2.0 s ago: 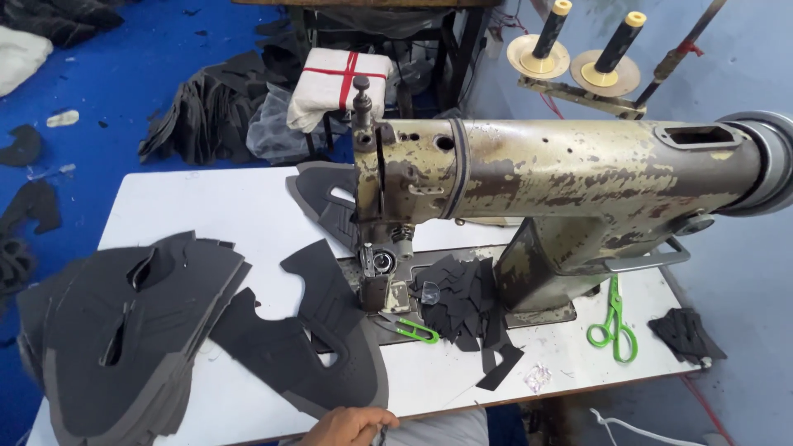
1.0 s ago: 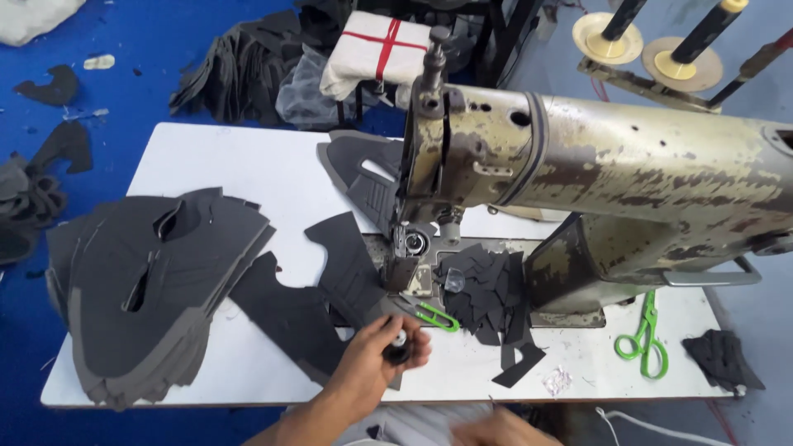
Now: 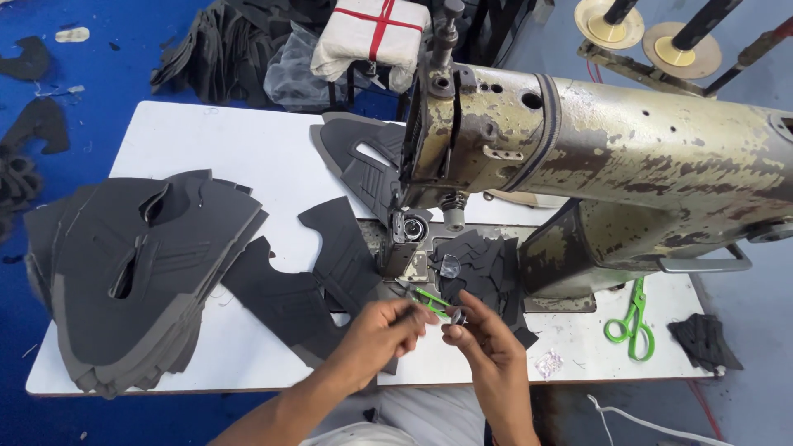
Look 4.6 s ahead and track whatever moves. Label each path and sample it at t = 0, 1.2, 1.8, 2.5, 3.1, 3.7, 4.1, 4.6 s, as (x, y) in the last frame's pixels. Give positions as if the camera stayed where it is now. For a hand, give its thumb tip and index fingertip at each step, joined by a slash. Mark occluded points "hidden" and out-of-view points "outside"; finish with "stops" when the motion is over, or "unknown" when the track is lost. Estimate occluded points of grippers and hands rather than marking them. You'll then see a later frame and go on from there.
small metal bobbin: (456, 316) (431, 357) (460, 353) (502, 329) (507, 335) (473, 315) (456, 313) (457, 304)
left hand: (427, 320)/(439, 325) (398, 338)/(405, 336) (264, 268)/(286, 268) (96, 234)/(119, 232) (40, 253)/(52, 258) (246, 265)/(271, 270) (337, 259)/(353, 258) (389, 261)/(402, 282)
right hand: (455, 331)/(460, 300) (435, 366)/(430, 341) (464, 363)/(462, 338) (508, 340)/(508, 318) (511, 349)/(511, 325) (471, 335)/(467, 309) (463, 323)/(458, 299) (461, 303)/(454, 285)

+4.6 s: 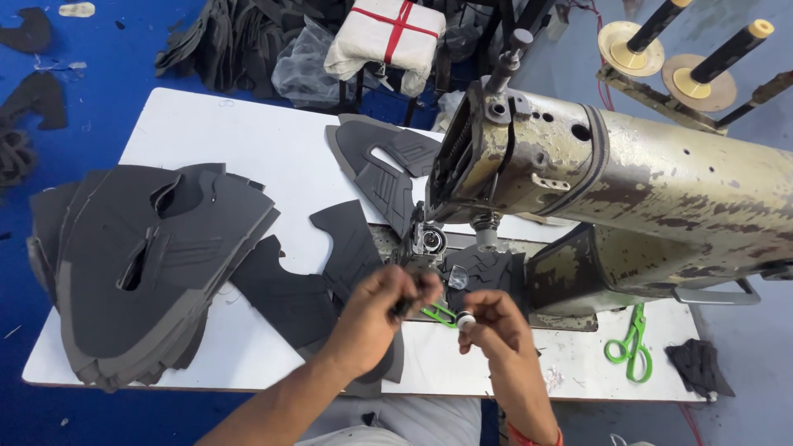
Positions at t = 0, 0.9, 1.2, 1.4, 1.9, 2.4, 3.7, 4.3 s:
small metal bobbin: (466, 322) (433, 241) (433, 239) (433, 240) (432, 244) (432, 244) hidden hidden
left hand: (404, 276)/(415, 298) (425, 288)/(420, 289) (466, 297)/(470, 293) (469, 312)/(474, 313) (285, 331)/(292, 327) (265, 341)/(267, 331) (260, 336)/(263, 326) (258, 337)/(261, 329)
right hand: (472, 323)/(466, 303) (454, 252)/(438, 239) (443, 237)/(449, 226) (428, 238)/(437, 229) (457, 281)/(459, 273) (492, 244)/(481, 237) (499, 331)/(506, 323) (618, 346)/(643, 357)

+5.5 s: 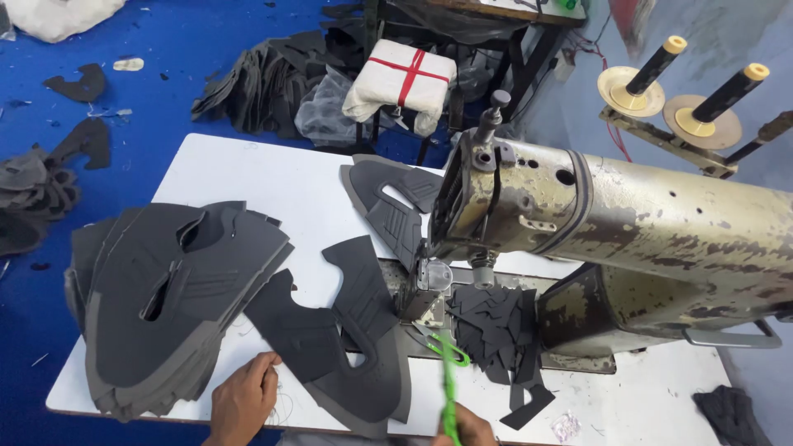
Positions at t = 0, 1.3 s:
green-handled scissors: (449, 394) (607, 378)
left hand: (271, 370)/(273, 360) (411, 431)/(420, 392)
right hand: (433, 435)/(447, 432) (437, 428)/(432, 408)

